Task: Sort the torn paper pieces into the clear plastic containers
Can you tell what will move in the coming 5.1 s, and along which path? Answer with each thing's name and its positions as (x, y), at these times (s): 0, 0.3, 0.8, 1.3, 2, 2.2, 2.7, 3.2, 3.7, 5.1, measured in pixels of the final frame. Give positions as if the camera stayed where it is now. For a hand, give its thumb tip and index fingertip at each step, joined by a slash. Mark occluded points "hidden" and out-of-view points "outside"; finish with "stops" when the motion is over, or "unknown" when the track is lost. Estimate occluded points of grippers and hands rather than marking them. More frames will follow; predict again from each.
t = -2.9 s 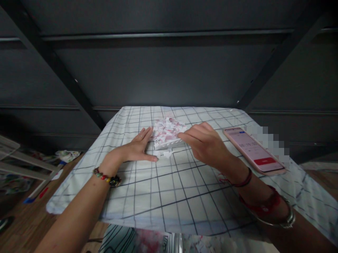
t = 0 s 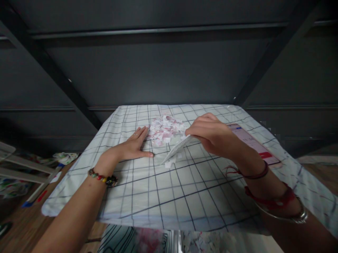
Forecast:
white slotted plastic scraper: (178, 148) (200, 126) (208, 128) (216, 133) (211, 128) (213, 132) (210, 132) (199, 129) (206, 128) (209, 178)
small bunch of white paper scraps: (172, 162) (172, 162) (172, 162) (172, 162) (172, 162) (172, 162) (172, 162) (172, 162) (172, 162) (192, 201)
right hand: (194, 133)/(187, 141) (215, 117)/(208, 119) (221, 118)/(215, 123) (225, 118)/(220, 124) (222, 118)/(217, 123) (222, 119)/(217, 125) (217, 121)/(213, 126) (214, 120)/(206, 125) (223, 121)/(213, 126) (235, 164)/(219, 169)

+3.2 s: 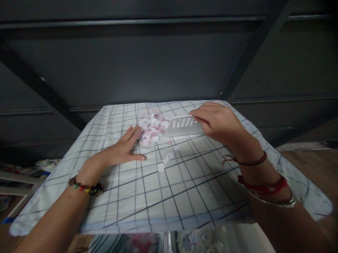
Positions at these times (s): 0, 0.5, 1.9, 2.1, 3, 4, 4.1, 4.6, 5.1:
white slotted plastic scraper: (184, 126) (192, 126) (192, 177) (192, 183) (214, 130) (181, 122) (180, 122) (197, 115) (200, 117)
small bunch of white paper scraps: (165, 162) (165, 162) (179, 188) (179, 188) hidden hidden hidden hidden hidden
left hand: (145, 159)/(143, 129) (146, 159)/(142, 129) (151, 180)/(158, 137) (154, 190)/(166, 147) (163, 184)/(172, 155) (160, 171)/(170, 148) (161, 171)/(169, 148) (164, 170)/(169, 150) (183, 160)/(185, 143)
right hand: (198, 117)/(191, 122) (207, 117)/(199, 123) (217, 161)/(202, 167) (224, 171)/(208, 178) (245, 126)/(228, 124) (195, 115)/(185, 118) (195, 115)/(185, 118) (214, 110)/(201, 109) (218, 111)/(206, 112)

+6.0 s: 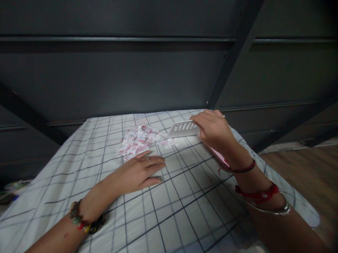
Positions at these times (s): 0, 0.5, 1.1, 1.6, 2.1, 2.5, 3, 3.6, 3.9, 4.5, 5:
white slotted plastic scraper: (184, 129) (182, 133) (183, 132) (182, 135) (177, 138) (177, 139) (175, 140) (174, 142) (176, 142) (171, 141) (176, 142)
small bunch of white paper scraps: (169, 145) (169, 145) (169, 145) (169, 145) (169, 145) (169, 145) (169, 145) (169, 145) (161, 155) (162, 156) (164, 158)
left hand: (162, 182)/(167, 168) (159, 177)/(164, 164) (157, 172)/(163, 160) (156, 169)/(161, 159) (155, 168)/(160, 158) (151, 162)/(157, 154) (145, 157)/(149, 157) (143, 156)/(147, 156) (143, 156)/(148, 156) (144, 156)/(149, 155) (145, 161)/(152, 157)
right hand: (199, 122)/(190, 123) (195, 125)/(187, 128) (199, 124)/(190, 128) (198, 127)/(188, 131) (195, 130)/(185, 135) (196, 131)/(186, 136) (193, 133)/(182, 137) (192, 132)/(181, 137) (193, 131)/(182, 137) (192, 131)/(181, 136) (194, 131)/(184, 137)

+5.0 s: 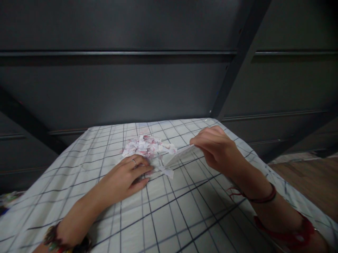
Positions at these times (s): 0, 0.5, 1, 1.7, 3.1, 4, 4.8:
white slotted plastic scraper: (182, 155) (178, 156) (184, 154) (190, 151) (181, 157) (181, 159) (182, 177)
small bunch of white paper scraps: (167, 172) (169, 173) (169, 173) (169, 173) (170, 173) (172, 178) (177, 190)
left hand: (147, 177)/(155, 171) (147, 178)/(155, 174) (147, 176)/(155, 173) (147, 176)/(155, 172) (148, 176)/(154, 173) (147, 178)/(154, 174) (151, 195)/(156, 181)
right hand: (202, 143)/(190, 150) (201, 144)/(187, 150) (202, 141)/(193, 149) (207, 138)/(201, 145) (197, 145)/(191, 153) (199, 147)/(192, 155) (210, 162)/(197, 169)

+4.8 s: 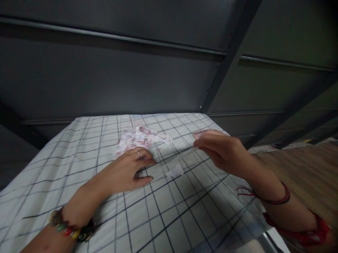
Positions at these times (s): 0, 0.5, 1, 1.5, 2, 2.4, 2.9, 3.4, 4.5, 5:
white slotted plastic scraper: (181, 159) (192, 180) (208, 206) (246, 245) outside (239, 212) (178, 131) (176, 132) (178, 135) (176, 136)
small bunch of white paper scraps: (175, 172) (182, 188) (191, 210) (206, 240) hidden hidden hidden hidden hidden hidden
left hand: (152, 178)/(156, 166) (155, 190)/(164, 170) (158, 201)/(171, 180) (162, 206)/(175, 183) (164, 205)/(176, 183) (165, 194)/(172, 176) (148, 158)/(151, 149) (147, 159)/(151, 151) stops
right hand: (205, 145)/(194, 152) (222, 168)/(209, 173) (250, 194)/(229, 200) (299, 226)/(263, 229) outside (299, 218)/(272, 209) (194, 122)/(186, 124) (190, 126)/(183, 127) (192, 128)/(187, 130) (191, 129)/(184, 131)

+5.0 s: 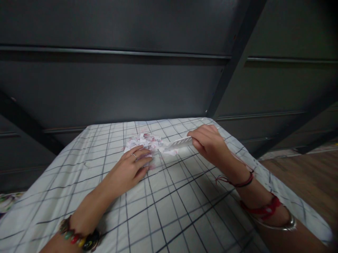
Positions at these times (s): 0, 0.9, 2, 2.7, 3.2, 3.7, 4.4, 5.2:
white slotted plastic scraper: (178, 144) (192, 145) (196, 146) (199, 145) (200, 146) (199, 148) (200, 153) (201, 153)
small bunch of white paper scraps: (171, 153) (175, 164) (181, 169) (181, 169) (181, 169) (181, 169) (182, 173) (185, 179)
left hand: (148, 166)/(154, 161) (151, 170)/(158, 165) (151, 170)/(157, 166) (151, 171)/(157, 165) (152, 171)/(159, 166) (152, 171)/(159, 166) (157, 185)/(166, 171) (157, 185)/(165, 173)
right hand: (194, 137)/(188, 139) (204, 135)/(198, 138) (208, 135)/(205, 139) (214, 134)/(209, 138) (215, 135)/(209, 141) (214, 137)/(210, 143) (212, 140)/(206, 146) (215, 140)/(209, 146)

